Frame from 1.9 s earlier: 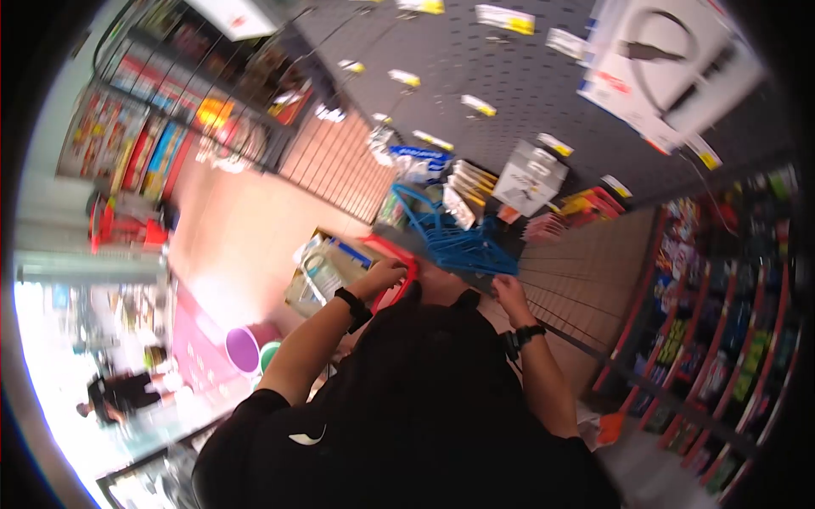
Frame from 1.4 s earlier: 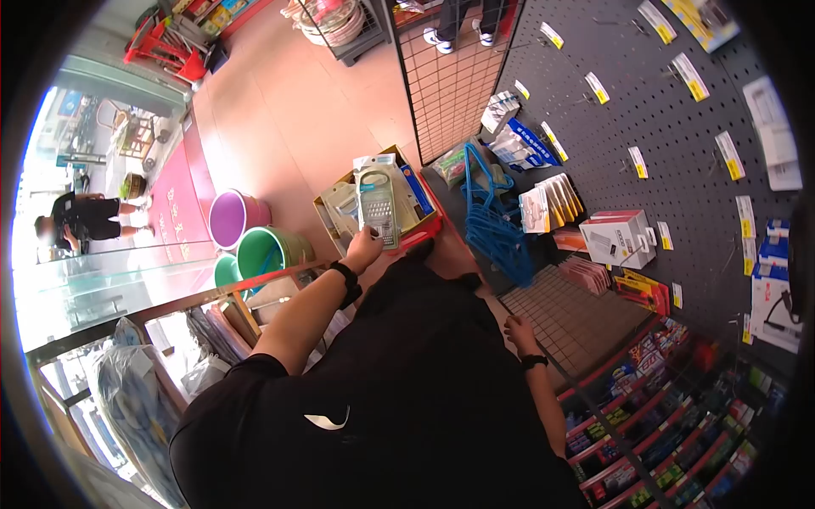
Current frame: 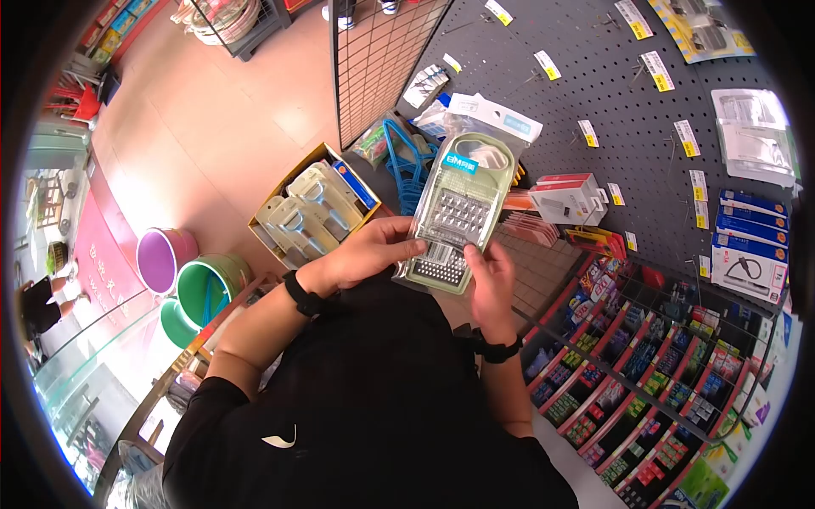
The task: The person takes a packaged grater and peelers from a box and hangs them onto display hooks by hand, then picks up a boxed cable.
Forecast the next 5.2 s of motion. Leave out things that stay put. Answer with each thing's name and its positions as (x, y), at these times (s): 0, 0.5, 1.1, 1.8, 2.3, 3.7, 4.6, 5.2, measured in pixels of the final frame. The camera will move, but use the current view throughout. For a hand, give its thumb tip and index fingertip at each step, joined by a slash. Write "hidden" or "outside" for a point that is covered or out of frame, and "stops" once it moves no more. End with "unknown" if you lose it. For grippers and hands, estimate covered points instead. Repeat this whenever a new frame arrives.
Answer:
packaged green grater: (463, 197) (498, 205) (578, 245) (575, 244) (507, 218) (469, 208) (467, 205) (475, 217)
left hand: (426, 244)/(439, 239) (445, 258)/(453, 246) (463, 297)/(474, 274) (466, 297)/(478, 279) (447, 271)/(450, 262) (423, 256)/(429, 250) (419, 252)/(429, 241) (420, 259)/(426, 249)
right hand: (469, 247)/(462, 233) (484, 252)/(491, 228) (539, 259)/(506, 244) (539, 260)/(501, 248) (493, 264)/(492, 237) (480, 246)/(467, 240) (473, 246)/(462, 235) (473, 253)/(462, 243)

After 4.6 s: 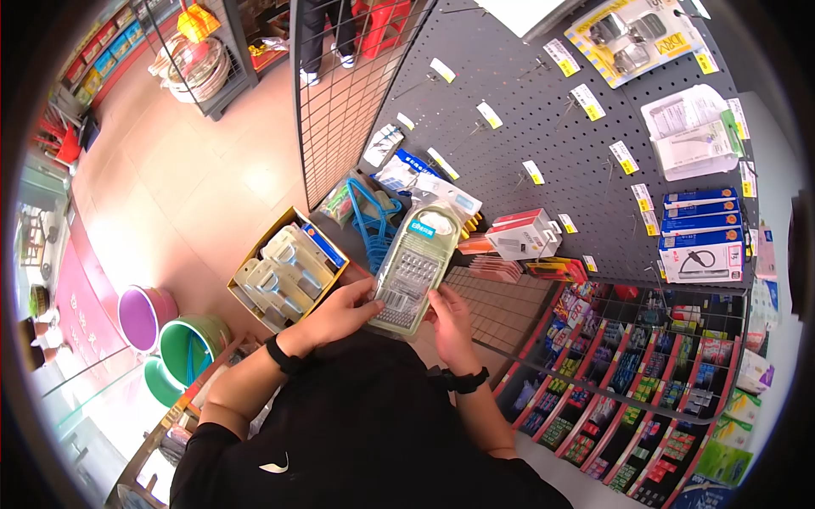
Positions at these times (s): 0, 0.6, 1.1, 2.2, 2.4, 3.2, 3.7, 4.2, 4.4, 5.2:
packaged green grater: (418, 258) (420, 265) (417, 271) (422, 278) (421, 278) (407, 274) (408, 277) (460, 274) (484, 275) (508, 279)
left hand: (384, 303)/(393, 292) (386, 309)/(392, 300) (385, 316)/(392, 304) (390, 319)/(398, 313) (389, 318)/(398, 312) (376, 316)/(384, 309) (377, 313)/(386, 305) (432, 319)/(438, 309) (462, 327)/(467, 316) (483, 326)/(484, 314)
right hand: (434, 292)/(423, 283) (434, 299)/(424, 291) (432, 303)/(423, 298) (438, 307)/(427, 300) (440, 306)/(428, 298) (424, 303)/(413, 297) (423, 303)/(414, 297) (470, 305)/(461, 295) (484, 306)/(476, 296) (511, 313)/(507, 303)

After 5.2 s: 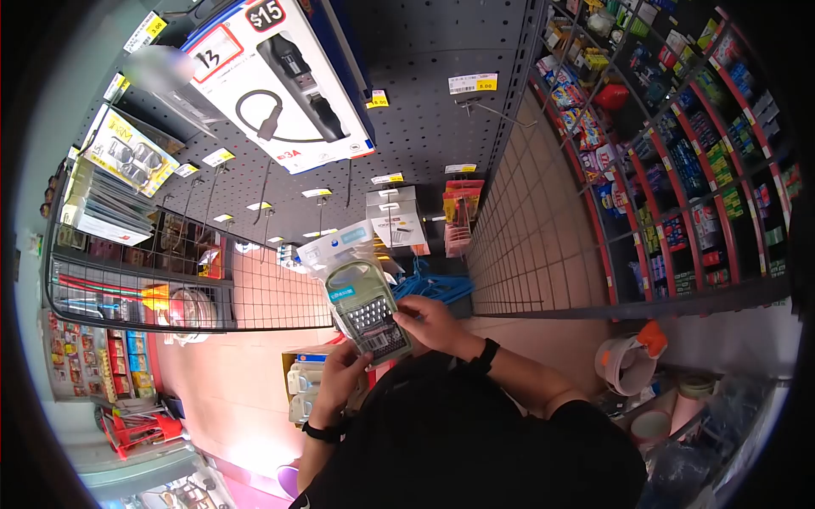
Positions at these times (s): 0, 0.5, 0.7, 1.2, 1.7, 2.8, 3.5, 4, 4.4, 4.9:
packaged green grater: (362, 298) (363, 295) (364, 295) (364, 292) (366, 291) (353, 297) (297, 322) (300, 344) (317, 354) (269, 337)
left hand: (372, 354)/(373, 340) (374, 349)/(376, 338) (374, 348)/(376, 336) (375, 349)/(376, 332) (378, 343)/(379, 331) (354, 355)/(358, 346) (301, 372)/(304, 373) (301, 387)/(308, 378) (313, 396)/(319, 391) (275, 385)/(276, 378)
right hand: (397, 317)/(392, 309) (398, 312)/(395, 306) (398, 311)/(395, 306) (401, 309)/(398, 304) (403, 307)/(399, 301) (385, 313)/(383, 313) (322, 340)/(323, 340) (315, 361)/(321, 359) (336, 371)/(342, 374) (290, 362)/(293, 358)

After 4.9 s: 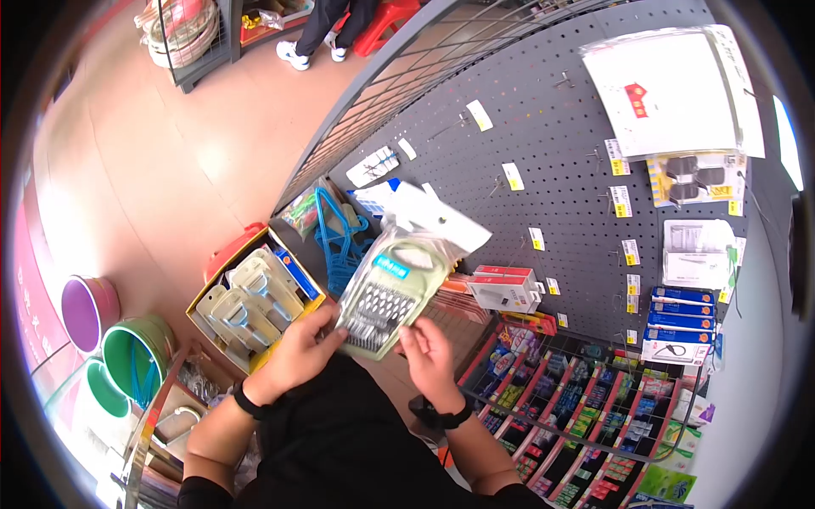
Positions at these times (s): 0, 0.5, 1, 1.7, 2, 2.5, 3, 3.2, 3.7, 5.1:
packaged green grater: (397, 277) (491, 188) (487, 177) (487, 115) (492, 113) (495, 116) (507, 126) (504, 124) (505, 125) (385, 181)
left hand: (345, 333)/(347, 321) (407, 237)/(409, 199) (408, 220)/(410, 189) (302, 335)/(303, 332) (264, 354)/(268, 354) (262, 350)/(263, 349) (262, 351)/(264, 350) (263, 353)/(265, 352) (261, 355)/(264, 355) (256, 362)/(259, 362)
right hand: (402, 331)/(396, 323) (485, 244)/(476, 230) (488, 220)/(476, 209) (485, 148)/(478, 149) (486, 143)/(479, 143) (493, 143)/(483, 144) (505, 157)/(502, 160) (504, 151)/(500, 154) (505, 157)/(504, 157) (390, 212)/(389, 211)

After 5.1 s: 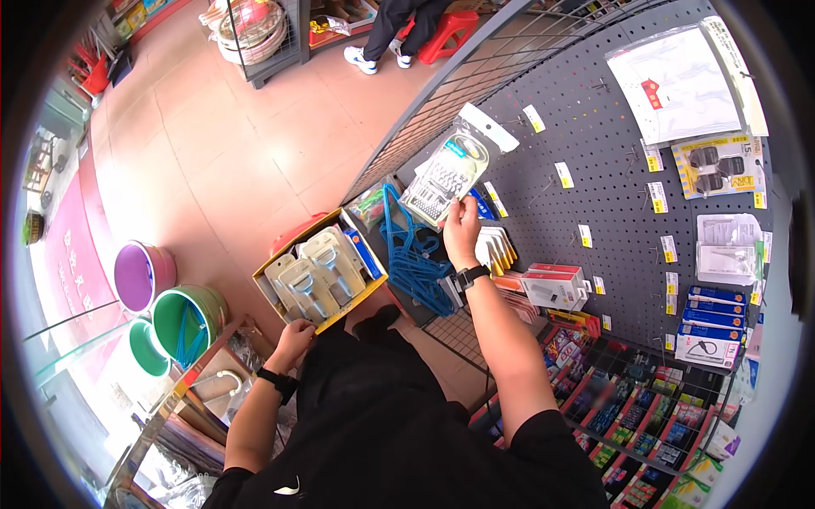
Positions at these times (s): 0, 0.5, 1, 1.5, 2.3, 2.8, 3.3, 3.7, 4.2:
packaged green grater: (452, 169) (469, 158) (484, 147) (487, 139) stops
packaged blue peeler: (308, 290) (308, 290) (308, 290) (308, 290) (305, 292) (310, 290) (361, 303) (429, 327) (490, 327)
left hand: (313, 328)/(316, 329) (311, 327)/(313, 327) (301, 336)/(305, 336) (301, 343)/(304, 344) (294, 291)/(282, 272) (307, 307)/(300, 297) (344, 291)/(341, 288) (411, 300)/(419, 283) (476, 349)/(476, 332)
right hand: (454, 199)/(454, 199) (469, 182)/(467, 185) (480, 169)/(478, 171) (476, 167)/(481, 171) (401, 335)/(400, 329) (397, 325)/(398, 318) (394, 335)/(396, 306) (429, 353)/(424, 332) (481, 349)/(473, 325)

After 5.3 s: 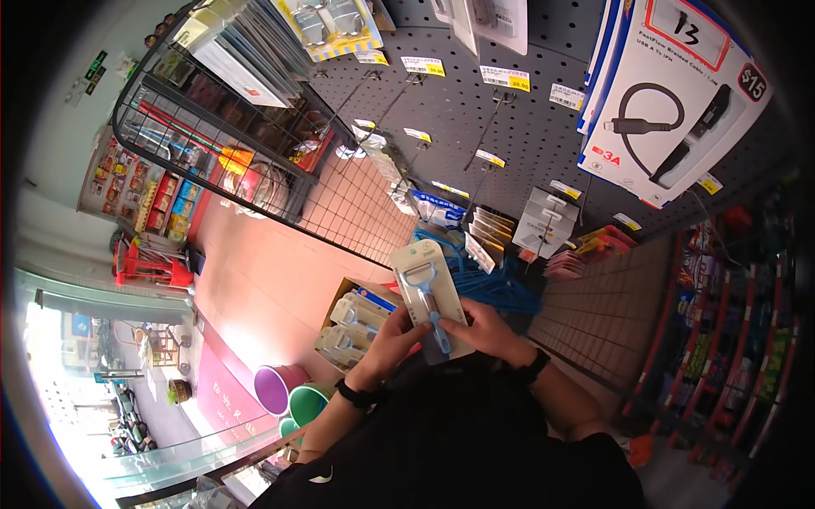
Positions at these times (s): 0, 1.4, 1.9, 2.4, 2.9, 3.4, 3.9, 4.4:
left hand: (430, 325)/(431, 305) (421, 329)/(427, 310) (410, 331)/(418, 312) (409, 331)/(419, 313) (420, 331)/(427, 311) (429, 331)/(438, 310) (430, 331)/(440, 314) (424, 336)/(431, 315)
right hand: (441, 325)/(441, 308) (434, 331)/(436, 316) (422, 336)/(428, 316) (425, 337)/(430, 316) (430, 337)/(439, 317) (439, 337)/(447, 315) (442, 339)/(447, 317) (434, 341)/(439, 316)

